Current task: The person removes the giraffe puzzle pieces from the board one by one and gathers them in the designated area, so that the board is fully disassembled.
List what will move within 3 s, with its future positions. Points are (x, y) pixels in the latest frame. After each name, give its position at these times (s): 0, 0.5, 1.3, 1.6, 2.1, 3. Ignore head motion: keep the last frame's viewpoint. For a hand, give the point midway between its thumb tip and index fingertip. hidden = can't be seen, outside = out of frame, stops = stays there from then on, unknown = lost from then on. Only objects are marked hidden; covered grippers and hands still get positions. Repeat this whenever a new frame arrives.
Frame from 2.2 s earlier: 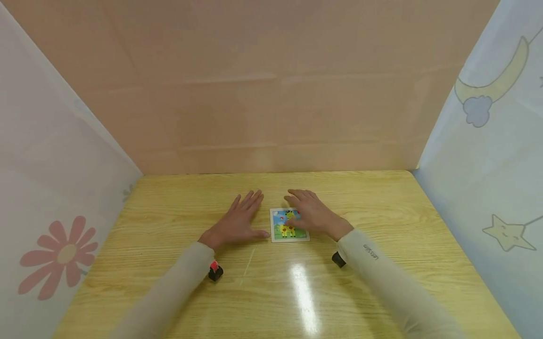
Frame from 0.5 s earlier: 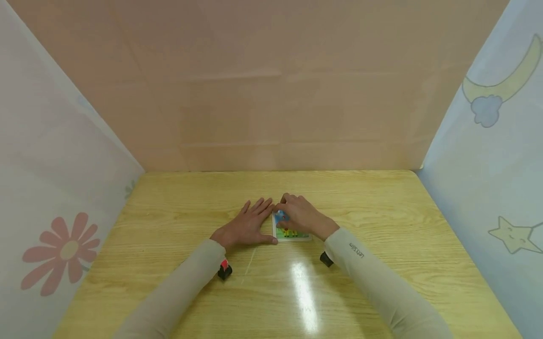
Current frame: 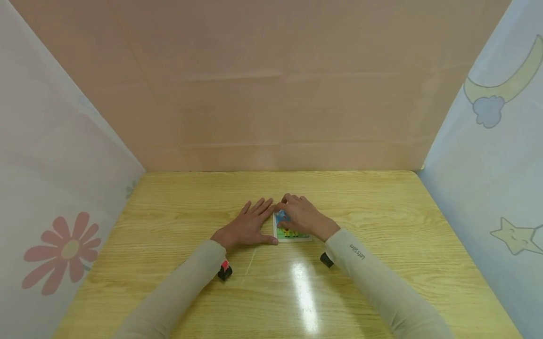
blue puzzle piece with white cloud: (281, 214) (280, 214) (281, 213) (280, 213) (289, 212) (319, 211)
right hand: (279, 221) (279, 221) (280, 218) (282, 215) (294, 210) (324, 211)

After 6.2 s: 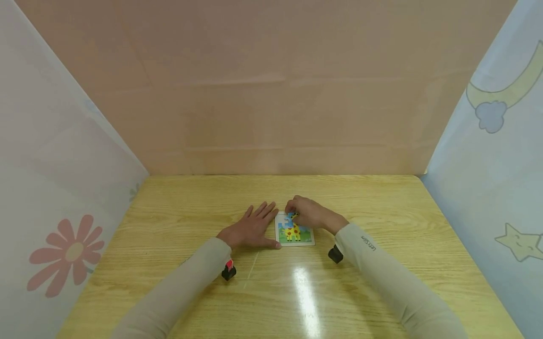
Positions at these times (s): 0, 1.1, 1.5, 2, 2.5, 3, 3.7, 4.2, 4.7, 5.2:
giraffe head puzzle piece: (291, 216) (292, 216) (293, 215) (308, 206) (328, 209) (335, 213) (334, 215) (334, 217) hidden hidden
right hand: (294, 219) (294, 223) (295, 220) (312, 207) (335, 209) (341, 214) (339, 214) (335, 213) (324, 212) (312, 216)

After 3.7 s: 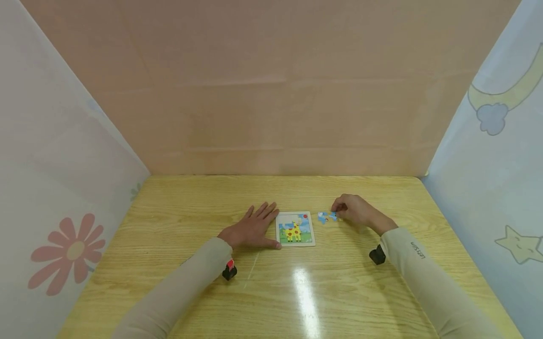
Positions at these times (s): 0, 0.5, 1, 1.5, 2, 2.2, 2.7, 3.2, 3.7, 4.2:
blue puzzle piece with red sun: (304, 216) (304, 216) (304, 216) (304, 216) (304, 216) (303, 217) (304, 216) (305, 216) (306, 213) (321, 206)
right hand: (340, 215) (335, 214) (324, 213) (312, 217) (307, 222) (306, 222) (307, 222) (307, 221) (307, 220) (321, 210)

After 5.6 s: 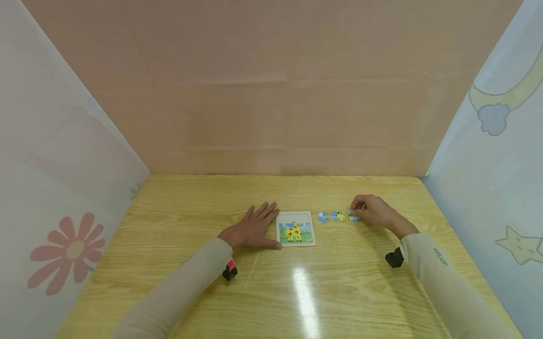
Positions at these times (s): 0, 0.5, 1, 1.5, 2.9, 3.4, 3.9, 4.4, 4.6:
right hand: (357, 214) (356, 215) (348, 213) (324, 213) (289, 231) stops

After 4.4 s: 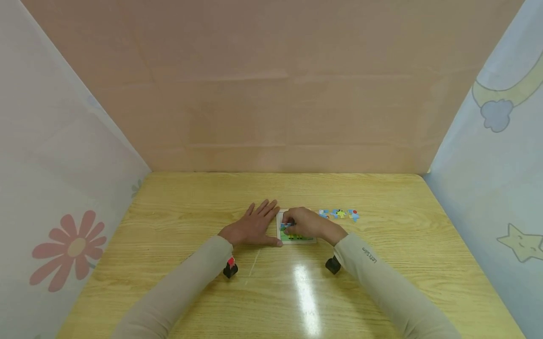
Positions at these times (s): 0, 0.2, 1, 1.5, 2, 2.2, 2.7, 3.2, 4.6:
blue and green puzzle piece: (287, 224) (288, 221) (305, 210) (324, 217) (324, 227) stops
right hand: (288, 234) (290, 231) (311, 214) (331, 219) (332, 229) (331, 230) (332, 229) (328, 219) (297, 227)

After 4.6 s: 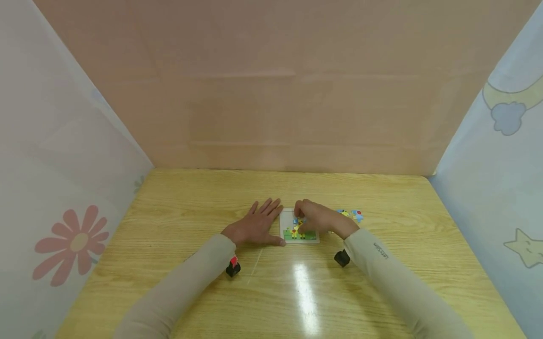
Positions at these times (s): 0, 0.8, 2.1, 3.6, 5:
giraffe body puzzle piece: (298, 222) (299, 220) (341, 227) hidden hidden
right hand: (301, 227) (304, 219) (349, 223) (327, 224) (312, 228)

